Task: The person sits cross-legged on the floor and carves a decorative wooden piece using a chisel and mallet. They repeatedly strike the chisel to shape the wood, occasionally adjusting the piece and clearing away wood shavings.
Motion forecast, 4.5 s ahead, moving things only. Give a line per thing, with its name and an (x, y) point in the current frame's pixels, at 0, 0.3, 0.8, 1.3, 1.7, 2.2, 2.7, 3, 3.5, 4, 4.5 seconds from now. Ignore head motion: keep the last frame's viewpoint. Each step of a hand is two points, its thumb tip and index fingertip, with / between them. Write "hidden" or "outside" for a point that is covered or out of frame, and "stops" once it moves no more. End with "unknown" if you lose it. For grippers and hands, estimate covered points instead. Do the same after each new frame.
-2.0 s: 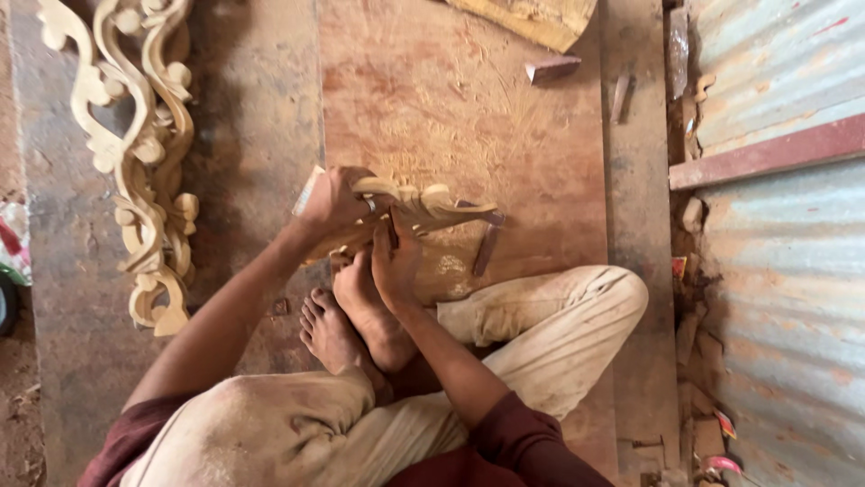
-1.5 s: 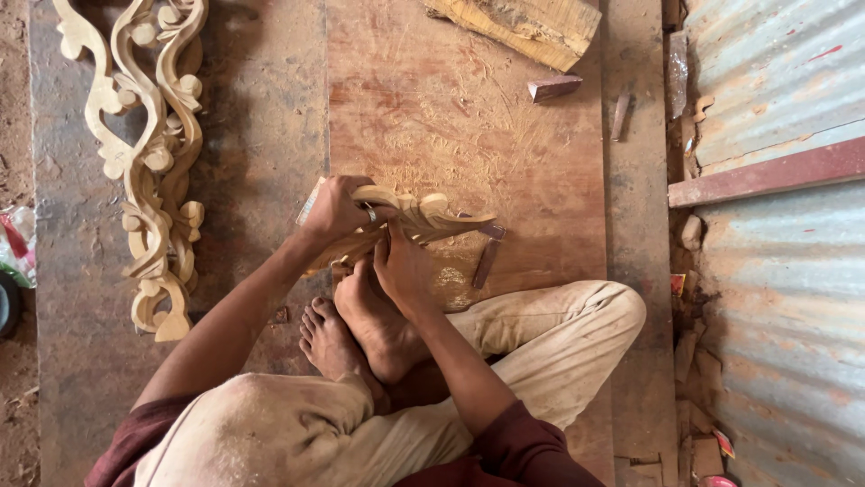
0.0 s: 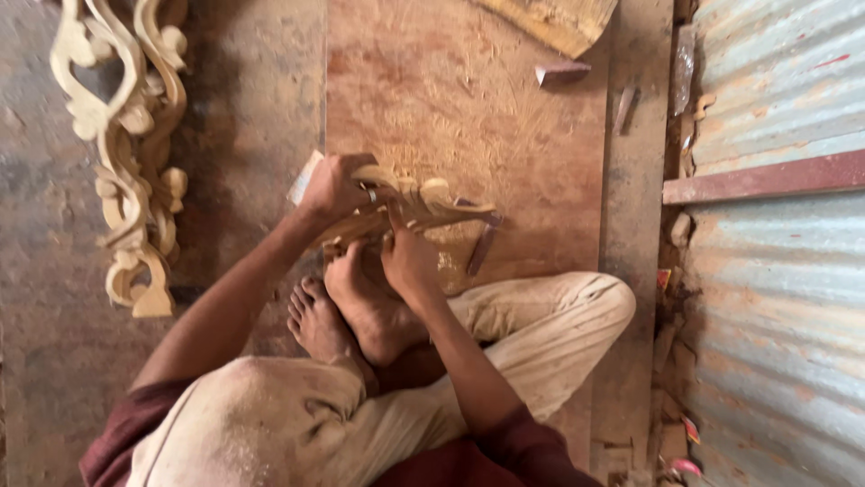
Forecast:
carved wooden leaf ornament: (399, 206) (399, 211) (400, 210) (405, 206) (398, 206) (393, 198) (398, 202) (379, 194) (401, 183) (394, 193) (400, 197)
dark red sanding stick: (388, 202) (387, 212) (392, 205) (397, 203) (386, 209) (379, 207) hidden hidden hidden (391, 228) (437, 239)
left hand: (388, 194)/(376, 172) (387, 199)/(377, 178) (391, 200)/(380, 177) (391, 193)/(381, 174) (384, 196)/(372, 169) (379, 191)/(368, 169) (383, 187)/(377, 151) (375, 178)/(371, 142) (379, 176)/(380, 136) (385, 179)/(372, 157) (379, 183)/(363, 166)
right hand: (389, 237)/(397, 200) (387, 240)/(396, 201) (393, 243)/(397, 203) (394, 238)/(401, 200) (385, 234)/(391, 206) (380, 211)/(382, 192) (385, 217)/(387, 195) (369, 205)/(372, 177) (392, 238)/(392, 210) (404, 247)/(394, 220) (464, 235)/(484, 236)

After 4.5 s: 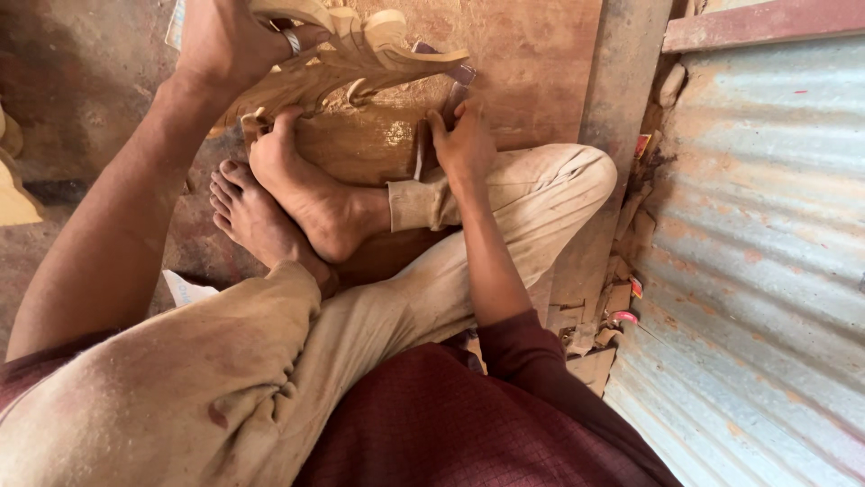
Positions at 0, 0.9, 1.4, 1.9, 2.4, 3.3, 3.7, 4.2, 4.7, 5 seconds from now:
carved wooden leaf ornament: (345, 61) (323, 35) (327, 24) (332, 28) (323, 25) (317, 29) (311, 16) (309, 8) stops
dark red sanding stick: (456, 70) (384, 80) (317, 61) (327, 91) (357, 64) (306, 75) (300, 53) (294, 66) (297, 37) (292, 45)
left hand: (312, 37)/(282, 7) (301, 6)/outside (292, 1)/outside (299, 11)/outside (293, 13)/outside (286, 13)/outside (285, 12)/outside outside outside outside
right hand: (433, 114)/(458, 115) (389, 107)/(389, 83) (321, 72)/(308, 75) (331, 72)/(321, 80) (371, 79)/(381, 66) (295, 58)/(308, 60) (289, 42)/(302, 38) (300, 34)/(298, 39) (307, 47)/(301, 33) (304, 27)/(298, 31)

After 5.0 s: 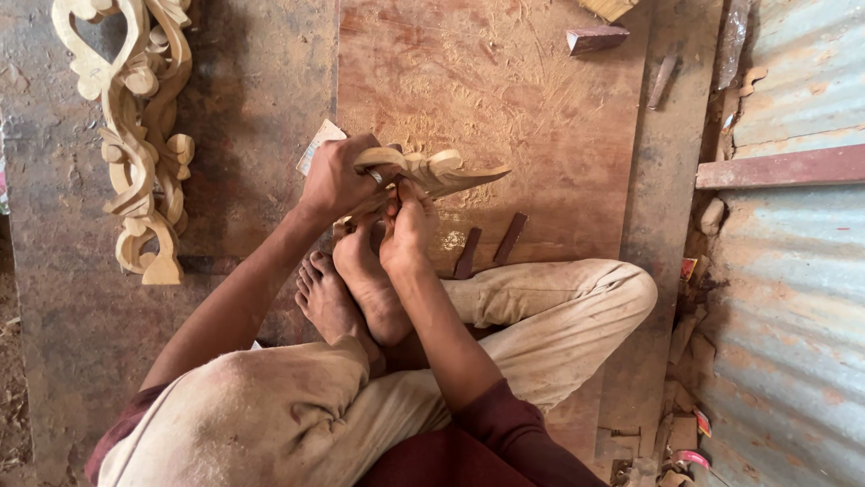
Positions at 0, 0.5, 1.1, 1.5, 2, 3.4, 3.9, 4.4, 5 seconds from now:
carved wooden leaf ornament: (412, 173) (414, 172) (422, 173) (422, 176) (424, 174) (428, 176) (430, 176) (431, 175) (433, 183)
dark red sanding stick: (395, 193) (400, 193) (407, 192) (411, 194) (416, 198) (415, 200) (421, 194) (418, 190) (423, 202)
left hand: (392, 167)/(380, 156) (393, 177)/(386, 155) (400, 169)/(388, 151) (396, 165)/(390, 149) (400, 166)/(390, 146) (403, 167)/(391, 147) (416, 176)/(397, 157) (408, 175)/(394, 160) (410, 181)/(404, 161)
right hand: (405, 182)/(400, 184) (409, 181)/(408, 189) (415, 195)/(413, 199) (415, 192)/(416, 195) (416, 182)/(417, 189) (420, 197)/(420, 200) (433, 198)/(428, 197) (426, 200)/(424, 210) (433, 205)/(430, 209)

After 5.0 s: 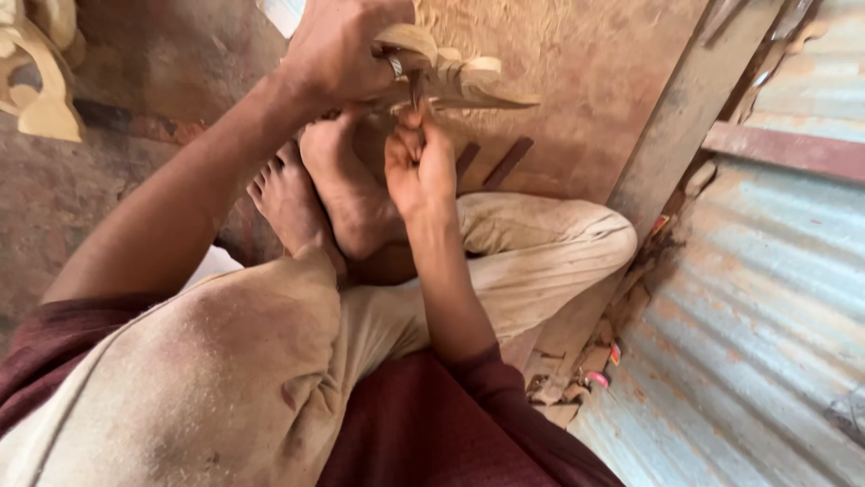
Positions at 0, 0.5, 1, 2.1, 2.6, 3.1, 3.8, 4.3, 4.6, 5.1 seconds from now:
left hand: (410, 64)/(407, 33) (407, 59)/(398, 37) (408, 57)/(396, 33) (415, 61)/(403, 26) (409, 59)/(400, 26) (410, 60)/(394, 34) (416, 68)/(397, 35) (405, 58)/(393, 26) (411, 62)/(395, 32) (408, 62)/(387, 38)

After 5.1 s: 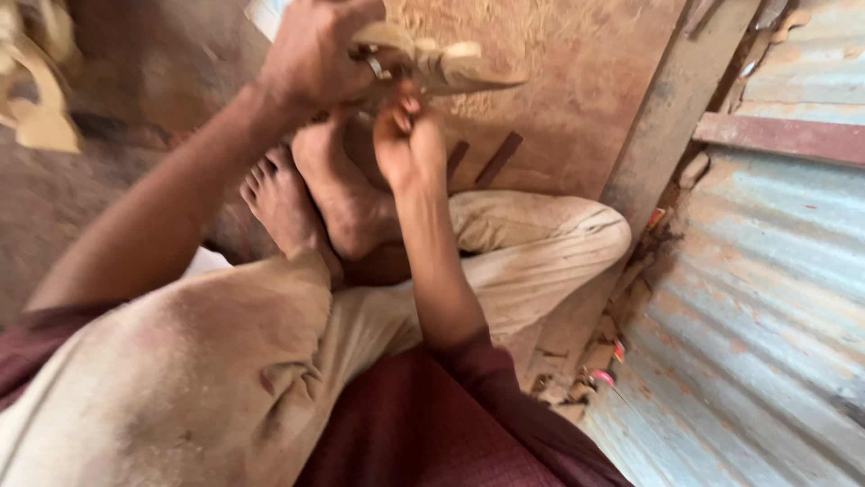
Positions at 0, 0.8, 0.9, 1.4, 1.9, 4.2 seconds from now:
right hand: (414, 93)/(414, 91) (401, 88)/(394, 98) (406, 89)/(405, 91) (410, 94)/(401, 85) (414, 94)/(409, 87) (402, 104)/(399, 109)

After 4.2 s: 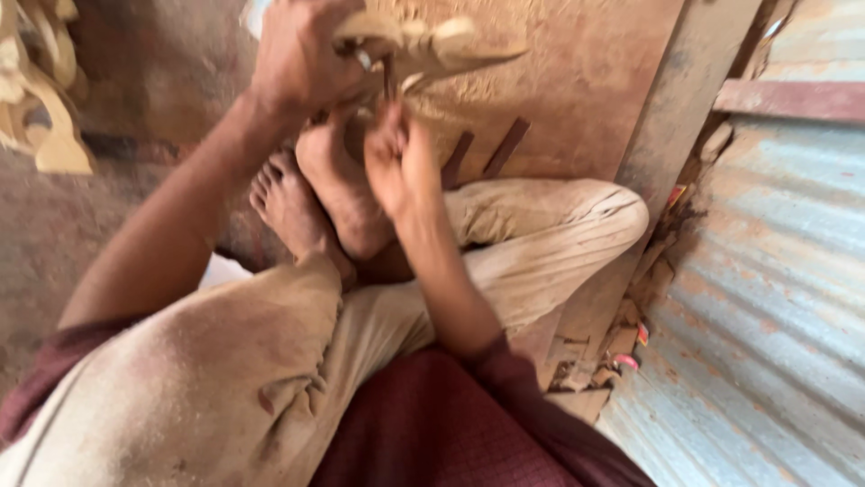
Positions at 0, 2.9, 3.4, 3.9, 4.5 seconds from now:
carved wooden leaf ornament: (412, 51) (416, 62) (414, 55) (415, 62) (417, 70)
dark red sanding stick: (389, 84) (395, 91) (400, 84) (399, 90) (408, 95)
right hand: (406, 95)/(403, 100) (405, 92)/(399, 102) (411, 97)/(407, 93) (417, 101)/(410, 88) (415, 101)/(409, 84)

